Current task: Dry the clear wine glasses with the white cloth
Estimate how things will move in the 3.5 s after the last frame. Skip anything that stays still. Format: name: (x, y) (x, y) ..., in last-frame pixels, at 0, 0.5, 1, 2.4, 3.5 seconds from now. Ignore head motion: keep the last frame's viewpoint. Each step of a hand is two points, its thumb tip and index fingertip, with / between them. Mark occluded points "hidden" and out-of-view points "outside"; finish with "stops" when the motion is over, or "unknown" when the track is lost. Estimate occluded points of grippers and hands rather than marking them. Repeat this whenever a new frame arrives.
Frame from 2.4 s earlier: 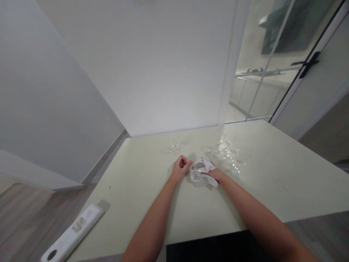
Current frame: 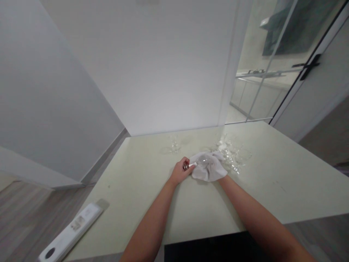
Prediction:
clear wine glass: (200, 162) (201, 161) (200, 158) (192, 168) (188, 162)
white cloth: hidden (208, 167) (207, 165) (198, 176) (200, 164)
left hand: (195, 166)/(190, 166) (194, 166)/(190, 166) (192, 163)/(188, 163) (189, 167)/(192, 156) (166, 153)/(173, 149)

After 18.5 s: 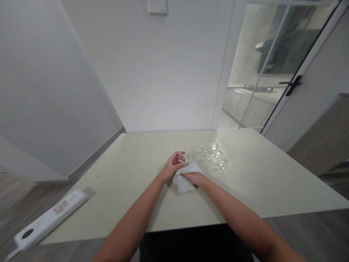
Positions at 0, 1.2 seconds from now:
left hand: (184, 165)/(185, 153) (173, 153)/(173, 146)

